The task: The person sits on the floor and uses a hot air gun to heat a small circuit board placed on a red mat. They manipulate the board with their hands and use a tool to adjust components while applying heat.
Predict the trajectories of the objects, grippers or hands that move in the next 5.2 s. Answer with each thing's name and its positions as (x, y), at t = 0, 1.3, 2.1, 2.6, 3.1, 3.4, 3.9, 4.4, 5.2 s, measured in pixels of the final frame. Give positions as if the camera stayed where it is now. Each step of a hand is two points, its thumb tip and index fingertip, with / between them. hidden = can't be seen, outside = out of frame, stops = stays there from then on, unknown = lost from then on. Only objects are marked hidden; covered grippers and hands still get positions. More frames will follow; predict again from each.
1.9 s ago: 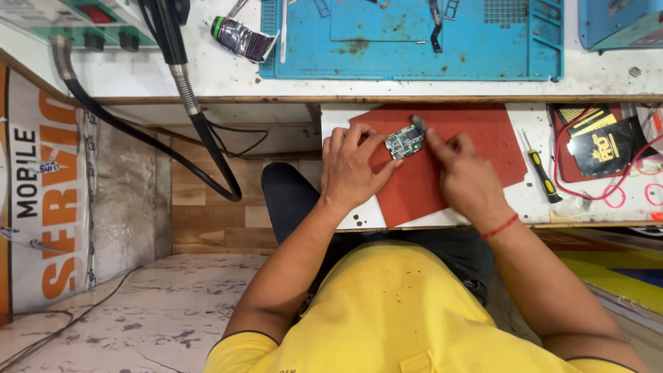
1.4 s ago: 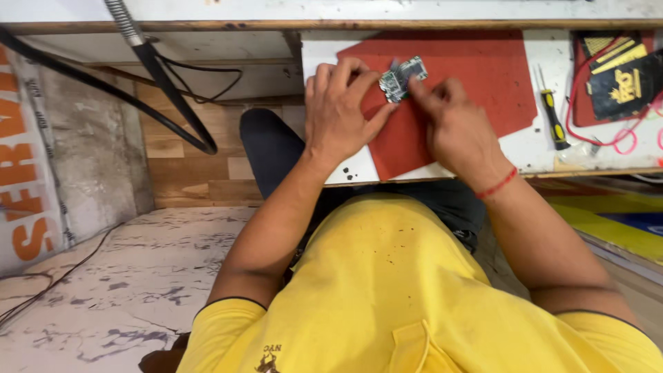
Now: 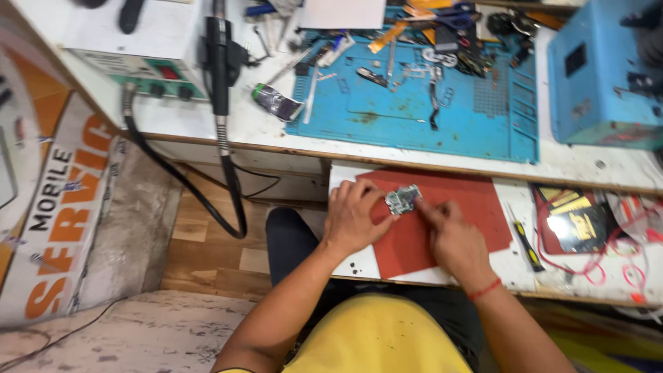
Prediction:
teal and purple toothbrush: (414, 200) (419, 201) (405, 206) (404, 210) (416, 204) (404, 202) (402, 201) (391, 186) (419, 190)
right hand: (435, 228)/(418, 200) (440, 228)/(423, 201) (434, 232)/(413, 205) (436, 243)/(414, 215) (442, 234)/(422, 205) (439, 234)/(415, 205) (424, 233)/(405, 202) (418, 231)/(401, 200) (437, 229)/(420, 199)

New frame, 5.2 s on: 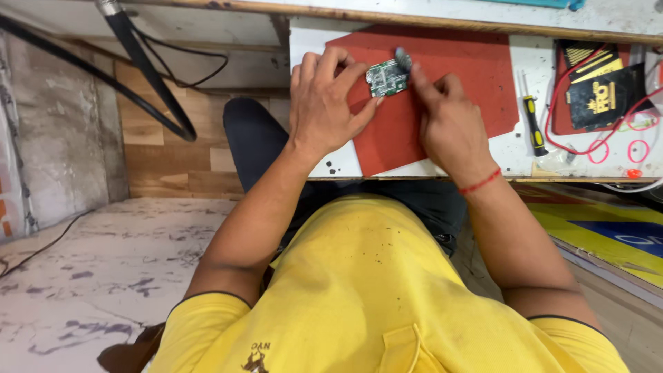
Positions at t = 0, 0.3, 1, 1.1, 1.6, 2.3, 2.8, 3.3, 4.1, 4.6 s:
black hot air gun handpiece: outside outside outside outside outside (382, 105) (288, 133) (292, 96) (290, 101) (285, 102)
teal and purple toothbrush: (406, 62) (408, 89) (393, 85) (398, 79) (495, 66) (501, 83) stops
left hand: (375, 103)/(363, 70) (378, 99)/(367, 66) (377, 107)/(366, 72) (378, 105)/(366, 72) outside (348, 160)/(330, 151) (310, 127)/(312, 109) (313, 81)/(324, 79) (316, 87)/(321, 78) (303, 83)/(316, 70)
right hand: (429, 111)/(409, 72) (431, 125)/(415, 86) (425, 114)/(402, 78) (425, 115)/(404, 82) (472, 98)/(492, 67) (406, 103)/(408, 83) (381, 123)/(404, 68) (415, 106)/(406, 53) (408, 99)/(404, 55) (406, 90)/(400, 58)

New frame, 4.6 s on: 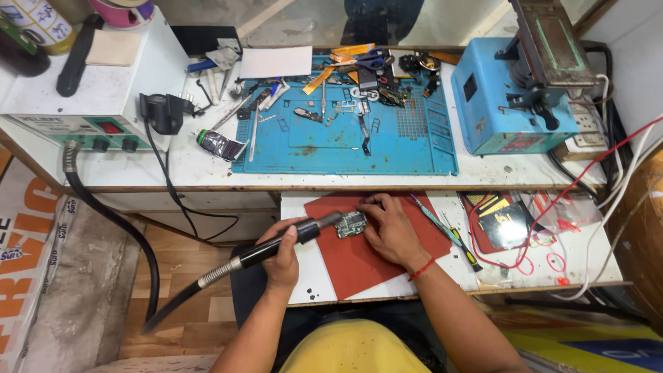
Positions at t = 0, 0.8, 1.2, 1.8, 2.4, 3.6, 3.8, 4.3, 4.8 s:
left hand: (294, 229)/(303, 220) (302, 224)/(308, 221) (301, 229)/(307, 226) (301, 238)/(307, 235) (295, 231)/(299, 227) (302, 223)/(302, 218) stops

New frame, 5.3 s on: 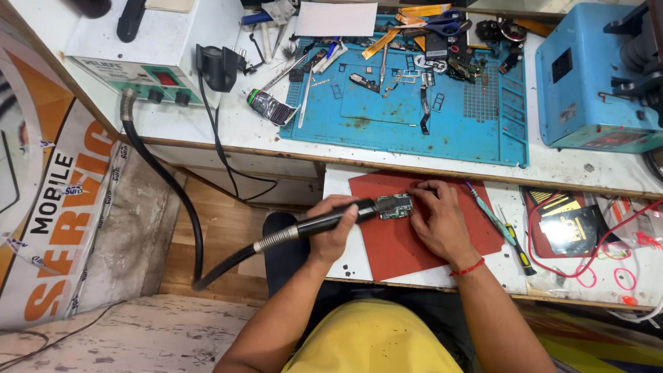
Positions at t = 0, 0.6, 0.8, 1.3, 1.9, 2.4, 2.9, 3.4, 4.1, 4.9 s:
right hand: (413, 211)/(412, 191) outside outside (394, 210)/(383, 204) (414, 193)/(410, 176) (411, 213)/(407, 191) stops

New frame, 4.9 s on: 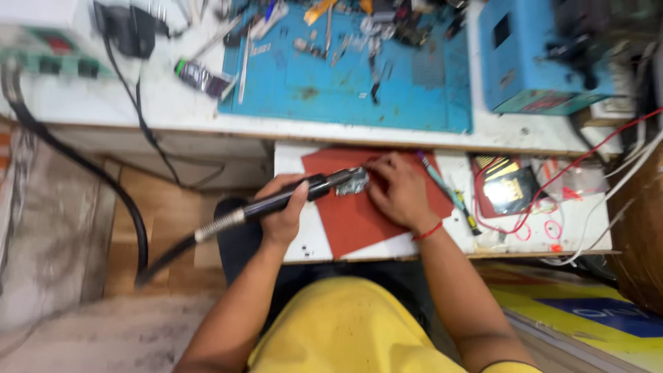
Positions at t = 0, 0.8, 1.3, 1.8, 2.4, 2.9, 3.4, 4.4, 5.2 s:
black hot air gun handpiece: (288, 198) (280, 201) (287, 199) (288, 204) (291, 199) (299, 218) (300, 213) (292, 216) (297, 231)
small green circuit board: (351, 181) (351, 185) (352, 183) (351, 177) (352, 176) (357, 180) (359, 181) (357, 186) (361, 205)
left hand: (304, 186)/(304, 179) (302, 188)/(304, 183) (300, 184)/(301, 179) (303, 189)/(301, 183) (308, 185)/(307, 178) (318, 200)/(314, 194) (319, 201)/(314, 194) (312, 204)/(306, 198) (316, 219)/(312, 213)

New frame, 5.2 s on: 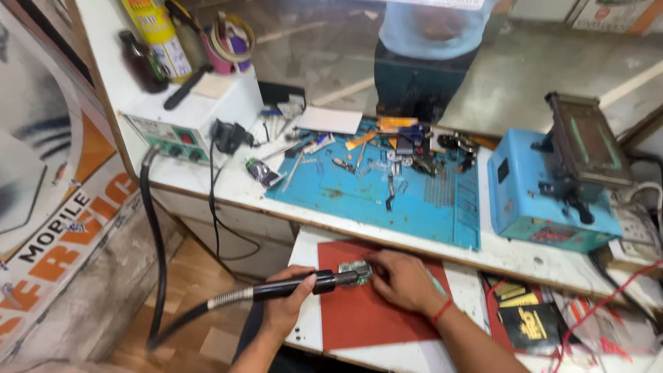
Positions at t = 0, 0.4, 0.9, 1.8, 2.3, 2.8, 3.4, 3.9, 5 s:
black hot air gun handpiece: (295, 286) (302, 284) (303, 273) (301, 266) (298, 261) (300, 264) (293, 258) (297, 263) (304, 268)
small green circuit board: (355, 274) (355, 270) (361, 260) (360, 250) (362, 250) (360, 251) (357, 246) (359, 250) (358, 252)
left hand: (314, 278)/(313, 274) (318, 275)/(316, 271) (320, 267)/(321, 262) (319, 257)/(316, 250) (318, 253)/(315, 247) (316, 253)/(314, 248) (314, 253)/(310, 248) (315, 251)/(311, 246) (322, 261)/(318, 254)
right hand: (372, 267)/(365, 249) (370, 266)/(361, 252) (380, 264)/(373, 247) (377, 254)/(370, 238) (379, 253)/(373, 238) (377, 253)/(370, 237) (374, 252)/(368, 237) (375, 253)/(371, 237) (376, 257)/(370, 241)

